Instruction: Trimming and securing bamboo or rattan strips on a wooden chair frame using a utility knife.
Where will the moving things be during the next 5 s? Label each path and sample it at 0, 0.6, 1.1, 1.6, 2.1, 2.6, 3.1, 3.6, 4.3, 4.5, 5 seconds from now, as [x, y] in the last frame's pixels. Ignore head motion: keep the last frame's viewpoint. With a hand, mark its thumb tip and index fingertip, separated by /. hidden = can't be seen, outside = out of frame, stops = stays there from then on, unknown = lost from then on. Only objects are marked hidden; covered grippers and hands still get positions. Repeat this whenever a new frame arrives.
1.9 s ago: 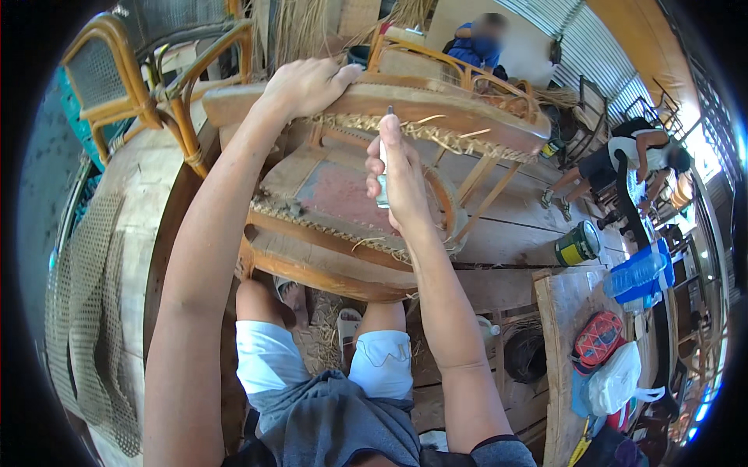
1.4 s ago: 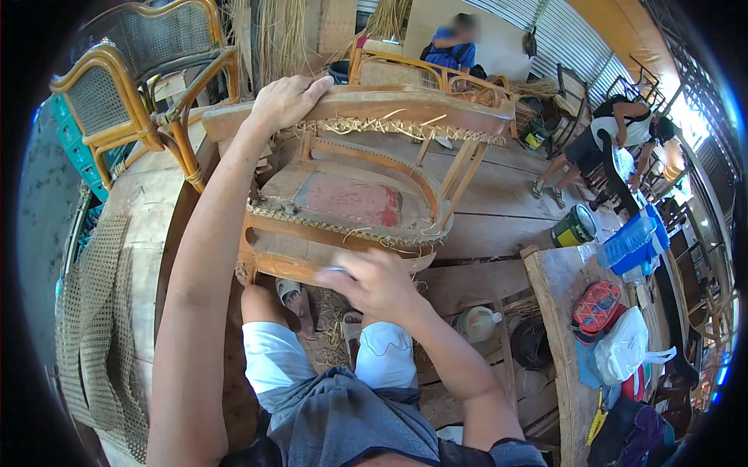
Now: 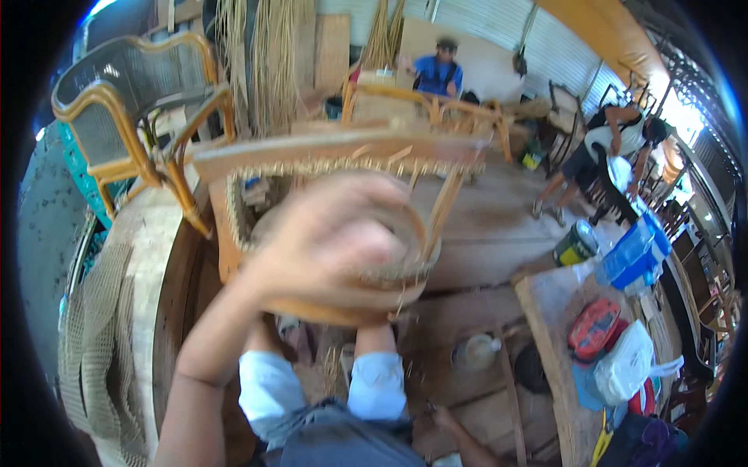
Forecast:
silver utility knife: [435, 410] [415, 340] [447, 352] [415, 276] [366, 214] [363, 184] [363, 231] [356, 219] [358, 220] [360, 190] [351, 223]
left hand: [388, 259]/[391, 205] [297, 144]/[282, 135] [329, 168]/[291, 152] [355, 126]/[357, 124] [324, 135]/[319, 136] [327, 133]/[319, 138] [329, 131]/[313, 137] [321, 136]/[332, 133] [334, 134]/[331, 140] [335, 136]/[332, 139] [329, 133]/[323, 142]
right hand: [424, 410]/[425, 398] [412, 330]/[407, 332] [446, 336]/[442, 339] [416, 261]/[406, 251] [359, 206]/[359, 186] [355, 183]/[352, 200] [350, 235]/[354, 227] [343, 205]/[342, 191] [347, 201]/[344, 189] [349, 194]/[345, 193] [344, 178]/[340, 210]

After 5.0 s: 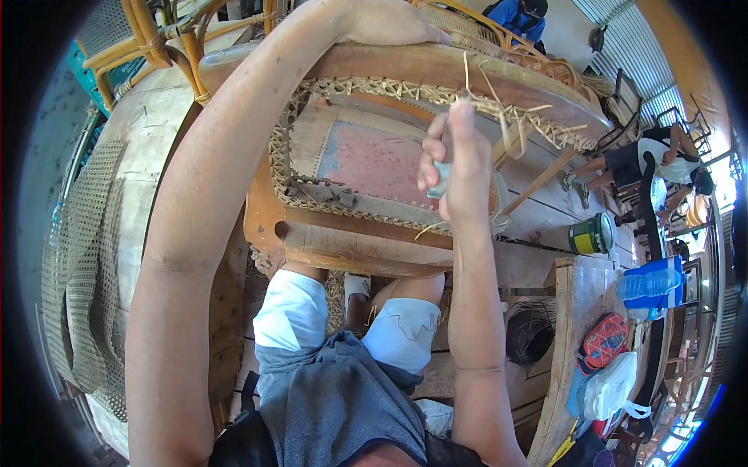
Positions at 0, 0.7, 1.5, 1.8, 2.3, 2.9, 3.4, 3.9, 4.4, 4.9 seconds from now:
silver utility knife: [444, 163] [489, 288] [457, 165] [451, 122] [452, 108] [467, 251] [467, 310] [435, 219] [430, 157] [425, 111]
left hand: [444, 37]/[419, 44] [446, 43]/[428, 36] [476, 54]/[441, 39] [469, 50]/[438, 45] [466, 43]/[438, 41] [443, 39]/[424, 40] [453, 27]/[405, 32] [431, 42]/[403, 36] [441, 33]/[426, 35] [440, 37]/[419, 37]
right hand: [457, 104]/[429, 139] [521, 264]/[494, 260] [452, 145]/[448, 124] [439, 119]/[427, 119] [431, 107]/[431, 113] [354, 169]/[359, 184] [457, 314]/[455, 310] [442, 215]/[439, 180] [427, 129]/[416, 109] [423, 112]/[424, 122]

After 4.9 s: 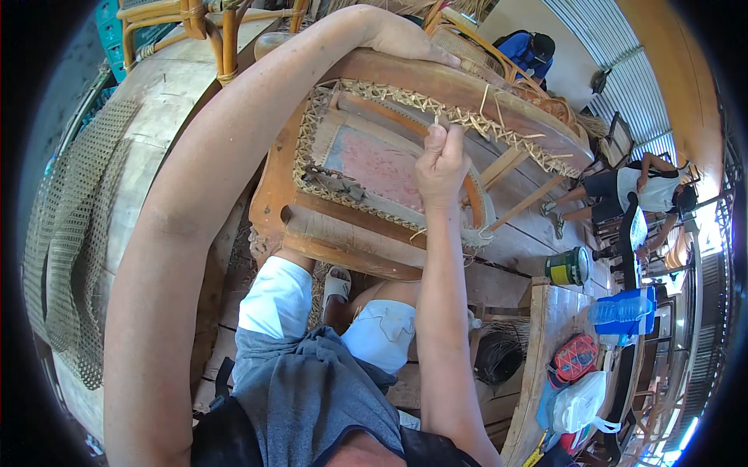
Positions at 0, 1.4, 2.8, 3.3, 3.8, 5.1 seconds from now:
silver utility knife: [437, 126] [425, 336] [467, 266] [465, 279] [342, 313] [324, 280]
left hand: [462, 65]/[440, 61] outside [461, 227]/[455, 226] [436, 187]/[432, 185] [455, 219]/[451, 219] [449, 214]/[443, 213]
right hand: [436, 127]/[433, 135] [423, 330]/[418, 325] [462, 253]/[463, 253] [460, 267]/[456, 266] [332, 312]/[328, 309] [325, 287]/[325, 280]

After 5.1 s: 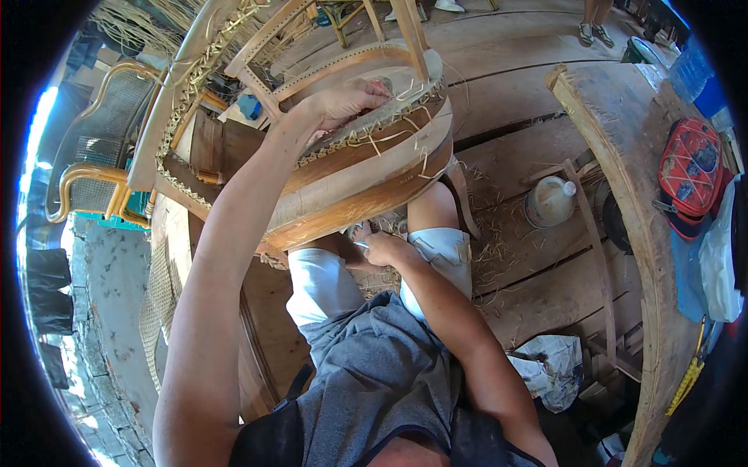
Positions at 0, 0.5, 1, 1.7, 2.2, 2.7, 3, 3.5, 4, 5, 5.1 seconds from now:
silver utility knife: [363, 245] [419, 139] [465, 146] [425, 137] [422, 132] [415, 129] [456, 133] [400, 138] [407, 139] [431, 128] [435, 125]
left hand: [387, 102]/[390, 104] [383, 86]/[391, 93] [382, 86]/[390, 96] [377, 96]/[384, 101] [382, 103]/[389, 105] [386, 113]/[396, 111] [382, 98]/[380, 105] [378, 98]/[380, 100] [370, 112]/[380, 110] [392, 97]/[403, 95] [392, 98]/[402, 94]
right hand: [365, 251]/[369, 245] [391, 131]/[408, 112] [449, 131]/[453, 134] [411, 127]/[415, 124] [404, 121]/[408, 117] [409, 121]/[414, 120] [430, 126]/[436, 113] [385, 131]/[384, 114] [386, 131]/[393, 127] [419, 113]/[423, 111] [417, 111]/[423, 110]

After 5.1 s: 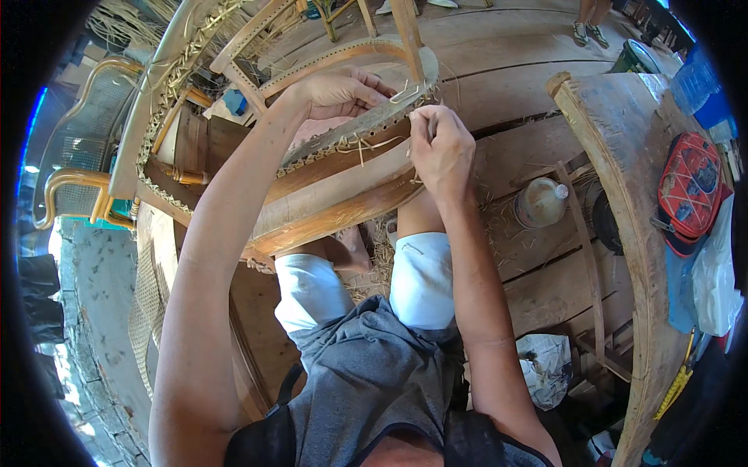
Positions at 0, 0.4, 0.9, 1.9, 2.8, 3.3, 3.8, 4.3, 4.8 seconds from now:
silver utility knife: [430, 132] [460, 136] [432, 127] [434, 114] [444, 118] [441, 130] [431, 113] [440, 63] [441, 105]
short rattan strip: hidden hidden hidden hidden hidden hidden hidden [430, 50] [436, 85]
left hand: [384, 101]/[395, 96] [339, 88]/[344, 88] [391, 85]/[397, 88] [397, 83]/[402, 87] [371, 76]/[375, 76] [398, 86]/[401, 93] [397, 85]/[401, 91] [372, 90]/[384, 88] [395, 90]/[404, 93]
right hand: [412, 117]/[418, 116] [434, 121]/[438, 109] [419, 114]/[426, 109] [425, 100]/[428, 96] [437, 117]/[442, 131] [458, 124]/[434, 152] [423, 111]/[432, 117] [450, 59]/[443, 98] [423, 101]/[427, 91]

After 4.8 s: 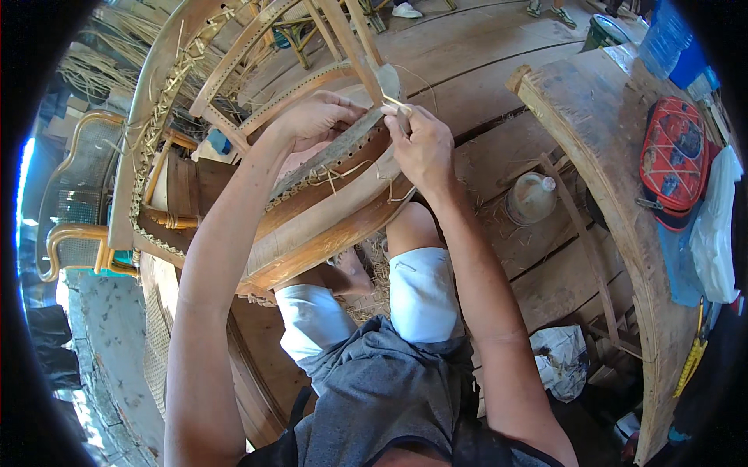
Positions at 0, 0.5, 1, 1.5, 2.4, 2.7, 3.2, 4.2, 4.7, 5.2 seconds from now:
silver utility knife: [404, 121] [405, 129] [401, 145] [406, 146] [422, 117] [411, 119] [451, 126] [436, 123] [450, 105] [456, 230]
left hand: [359, 115]/[369, 115] [362, 110]/[368, 113] [363, 110]/[367, 114] [362, 110]/[368, 115] [351, 106]/[357, 108] [361, 109]/[370, 110] [368, 105]/[374, 107] [363, 99]/[370, 102] [364, 104]/[369, 106] [311, 193]/[316, 148]
right hand: [387, 121]/[389, 111] [392, 120]/[396, 118] [389, 128]/[391, 119] [390, 130]/[392, 118] [402, 108]/[402, 102] [394, 108]/[395, 103] [447, 112]/[445, 109] [422, 112]/[422, 108] [437, 95]/[436, 96] [463, 182]/[436, 202]

